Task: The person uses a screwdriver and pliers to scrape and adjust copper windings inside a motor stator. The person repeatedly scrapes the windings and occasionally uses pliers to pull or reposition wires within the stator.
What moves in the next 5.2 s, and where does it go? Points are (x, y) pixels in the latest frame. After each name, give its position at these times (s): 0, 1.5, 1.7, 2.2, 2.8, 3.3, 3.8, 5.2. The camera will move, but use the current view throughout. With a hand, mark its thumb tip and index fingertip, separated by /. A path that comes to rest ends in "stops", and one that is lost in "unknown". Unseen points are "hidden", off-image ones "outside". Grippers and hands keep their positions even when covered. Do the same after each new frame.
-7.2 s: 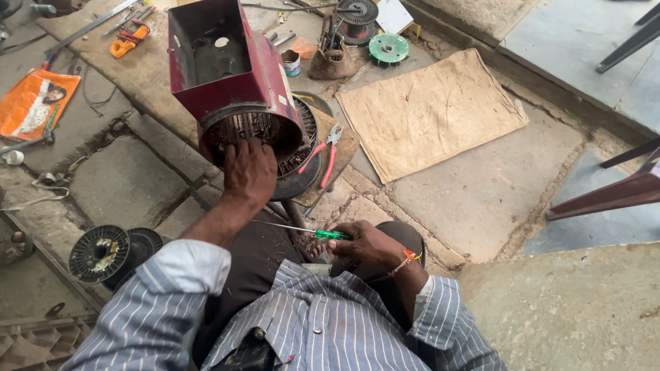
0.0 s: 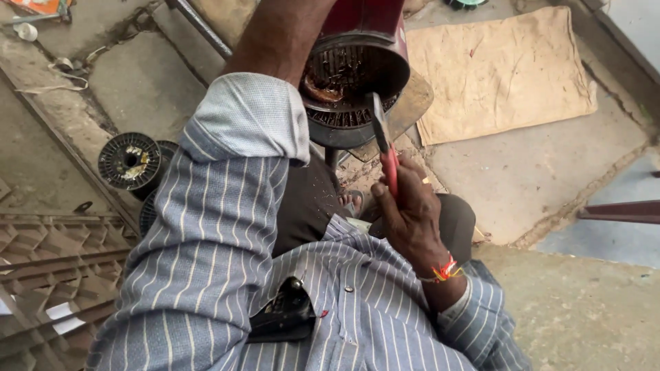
green-handled screwdriver: hidden hidden (271, 114) (250, 107) (248, 96) (246, 70) (249, 69) (247, 98)
red-handled pliers: (385, 147) (382, 196) (382, 196) (383, 199) (382, 199) (302, 106) (279, 81) (411, 127)
right hand: (380, 190)/(387, 169) (383, 224)/(393, 218) (382, 223)/(392, 217) (382, 228)/(394, 221) (380, 228)/(392, 216) (316, 144)/(309, 103) (258, 115)/(242, 57) (395, 150)/(419, 133)

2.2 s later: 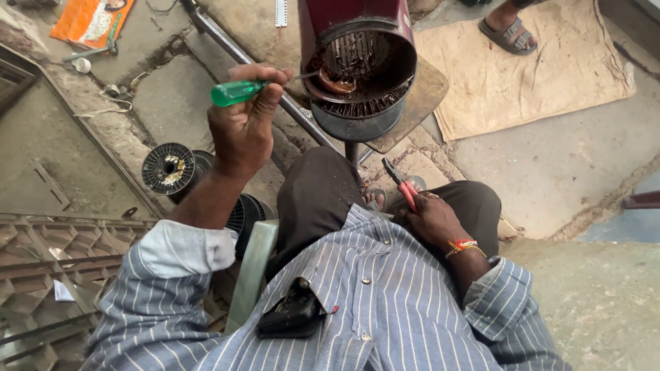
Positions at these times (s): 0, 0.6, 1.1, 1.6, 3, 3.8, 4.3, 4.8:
green-handled screwdriver: (258, 87) (255, 77) (253, 51) (256, 50) (255, 78) (248, 84) (265, 96) (280, 107)
red-handled pliers: (401, 184) (400, 184) (297, 60) (280, 44) (429, 110) (414, 102) stops
maroon motor housing with stator: (357, 39) (357, 39) (357, 39) (357, 39) (357, 39) (357, 39) (357, 39) (346, 7)
left hand: (275, 89)/(274, 77) (272, 79)/(272, 69) (281, 56)/(283, 53) (286, 55)/(285, 48) (277, 78)/(280, 72) (262, 91)/(283, 75) outside (380, 27)/outside
right hand: (401, 214)/(414, 207) (398, 213)/(410, 201) (311, 102)/(289, 41) (256, 78)/(236, 19) (412, 133)/(437, 115) (245, 154)/(247, 79) (197, 117)/(224, 92) (207, 171)/(202, 147)

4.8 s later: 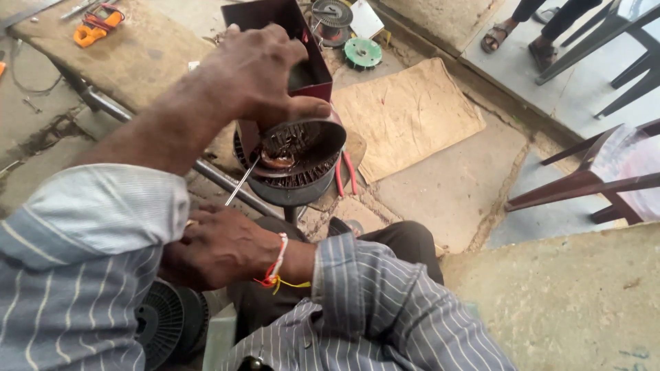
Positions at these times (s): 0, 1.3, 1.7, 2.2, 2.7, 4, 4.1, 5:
green-handled screwdriver: (235, 192) (240, 179) (269, 167) (276, 190) hidden hidden hidden (224, 184)
maroon motor housing with stator: (289, 103) (302, 112) (312, 120) (299, 121) (295, 116) (297, 107) (296, 105) (275, 101)
left hand: (320, 118)/(298, 57) (340, 112)/(325, 76) (348, 77)/(328, 64) (346, 98)/(317, 75) (348, 94)/(319, 70) (338, 83)/(315, 58) (339, 84)/(319, 57) (256, 175)/(258, 154)
right hand: (163, 272)/(154, 246) (202, 261)/(190, 239) (208, 282)/(188, 254) (230, 285)/(217, 265) (332, 176)/(329, 174) (205, 201)/(236, 210) (222, 180)/(240, 193) (215, 221)/(234, 136)

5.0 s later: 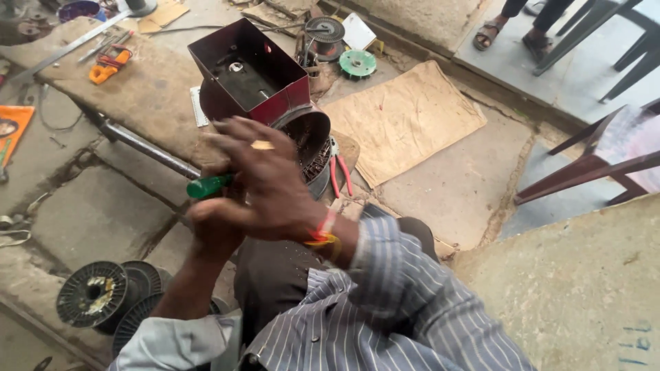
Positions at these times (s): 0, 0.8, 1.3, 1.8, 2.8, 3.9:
green-handled screwdriver: (211, 185) (208, 195) (201, 176) (219, 139) (236, 173) (253, 202)
red-handled pliers: (338, 168) (336, 176) (342, 158) (208, 164) (323, 147) (331, 172)
left hand: (239, 174)/(242, 156) (229, 169)/(236, 178) (222, 155)/(228, 165) (239, 137)/(243, 132) (249, 150)/(254, 163) (271, 188)/(266, 185)
right hand: (203, 218)/(213, 139) (341, 200)/(348, 191) (344, 189)/(369, 152) (245, 152)/(221, 140) (316, 164)/(326, 146) (314, 174)/(322, 155)

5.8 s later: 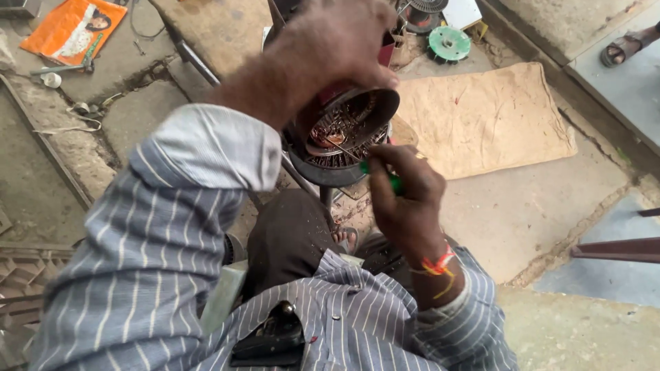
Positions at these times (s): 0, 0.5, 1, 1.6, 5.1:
green-handled screwdriver: (368, 167) (304, 165) (346, 166) (333, 175) (377, 153)
maroon motor housing with stator: (340, 98) (346, 95) (351, 93) (357, 95) (325, 96)
right hand: (371, 164)/(368, 153) (253, 219)/(243, 197) (298, 205)/(289, 184) (311, 217)/(295, 213) (344, 144)/(337, 140)

